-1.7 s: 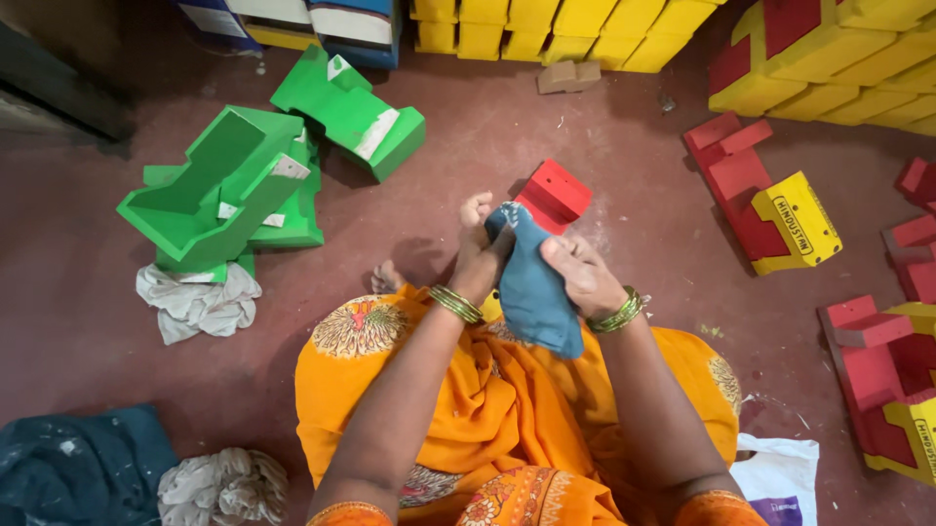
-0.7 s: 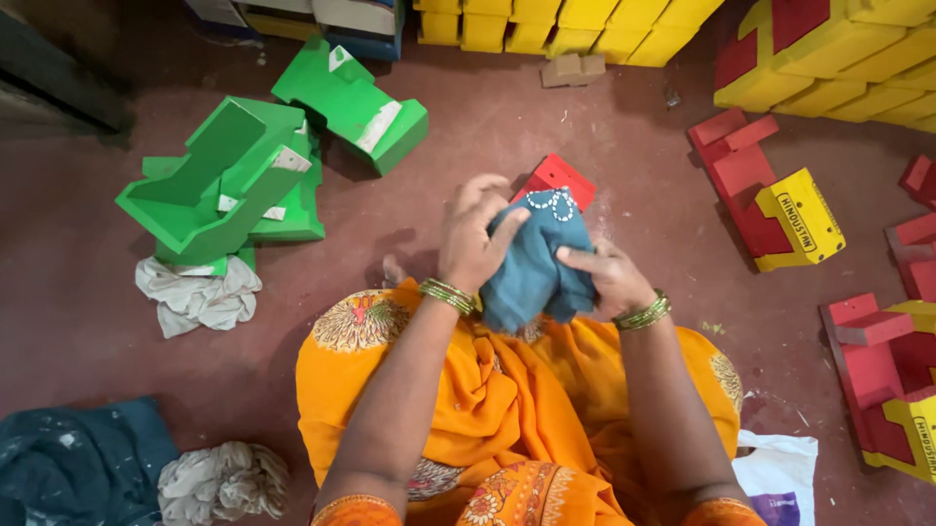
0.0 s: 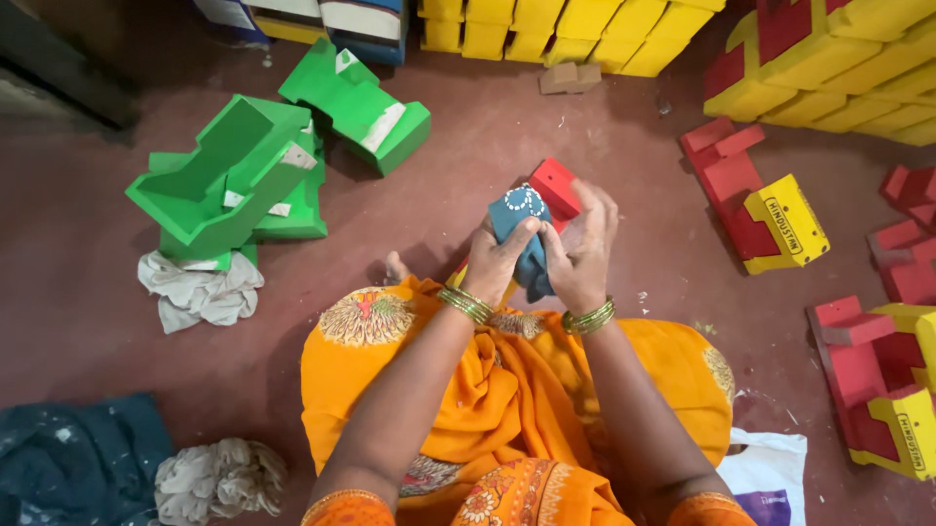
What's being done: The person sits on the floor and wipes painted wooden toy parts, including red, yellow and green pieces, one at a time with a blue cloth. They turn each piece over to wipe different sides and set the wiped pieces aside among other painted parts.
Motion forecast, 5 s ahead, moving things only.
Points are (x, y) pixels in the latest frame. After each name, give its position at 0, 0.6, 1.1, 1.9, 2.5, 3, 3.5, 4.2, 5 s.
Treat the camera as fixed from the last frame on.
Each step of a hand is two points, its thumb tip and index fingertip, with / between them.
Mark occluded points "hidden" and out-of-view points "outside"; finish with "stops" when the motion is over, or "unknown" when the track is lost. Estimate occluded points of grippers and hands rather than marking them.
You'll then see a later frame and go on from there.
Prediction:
small blue wiping cloth: (524, 234) (488, 263) (490, 256) (473, 284) (465, 289) (469, 289) (565, 257) (568, 253) (534, 260)
red and yellow wooden toy truck body: (550, 197) (550, 197) (550, 197) (550, 197) (550, 197) (550, 197) (550, 197) (546, 232) (550, 218)
left hand: (532, 220)/(529, 205) (475, 195)/(434, 178) (476, 201)/(463, 189) (454, 213)/(440, 206) (437, 220)/(437, 217) (440, 209)/(439, 210) (454, 207)/(450, 211) (502, 284)/(484, 210) (509, 254)/(482, 207)
right hand: (547, 222)/(566, 191) (495, 280)/(494, 250) (472, 292)/(473, 266) (467, 312)/(457, 288) (460, 323)/(445, 293) (469, 315)/(449, 293) (567, 272)/(559, 250) (570, 260)/(571, 232) (540, 283)/(531, 270)

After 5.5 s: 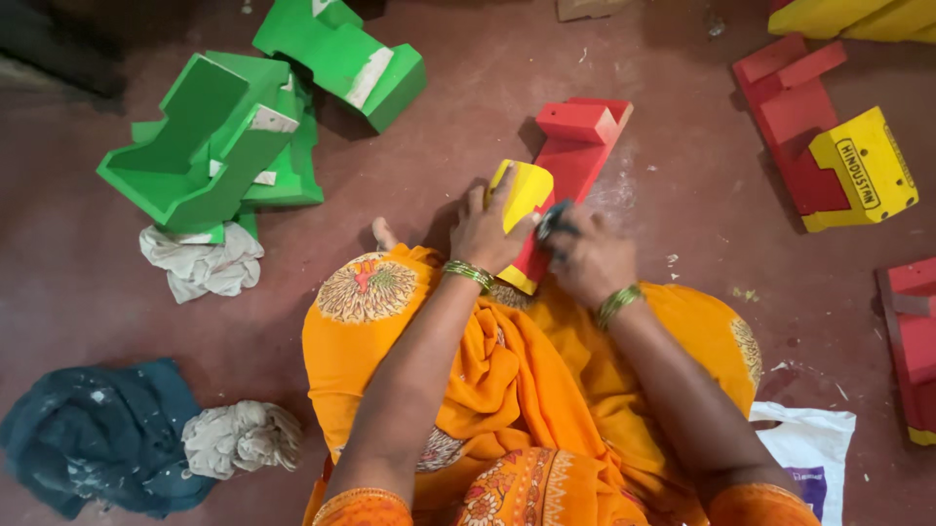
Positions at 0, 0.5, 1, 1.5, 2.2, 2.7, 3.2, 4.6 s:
small blue wiping cloth: (557, 224) (559, 225) (515, 310) (612, 203) (564, 209) (581, 191) (563, 205) (547, 165)
red and yellow wooden toy truck body: (553, 187) (556, 186) (553, 186) (543, 180) (540, 169) (540, 169) (538, 168) (537, 179)
left hand: (534, 222)/(507, 166) (540, 221)/(513, 165) (540, 214)/(511, 160) (536, 227)/(520, 158) (529, 195)/(514, 154) (528, 198)/(511, 158) (530, 211)/(499, 154) (520, 222)/(503, 138)
right hand: (562, 257)/(547, 243) (575, 255)/(555, 239) (540, 336)/(521, 324) (614, 228)/(596, 207) (562, 233)/(545, 205) (570, 229)/(551, 205) (574, 230)/(555, 199) (547, 213)/(537, 180)

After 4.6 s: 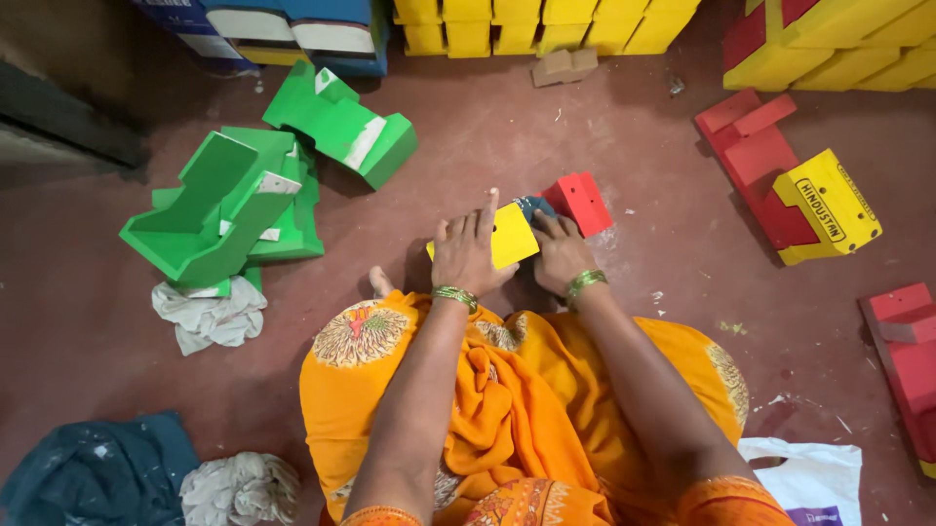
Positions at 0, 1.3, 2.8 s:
small blue wiping cloth: (535, 212) (529, 193) (546, 227)
right hand: (538, 257)/(527, 226) (543, 228)/(526, 204) (556, 283)/(527, 262)

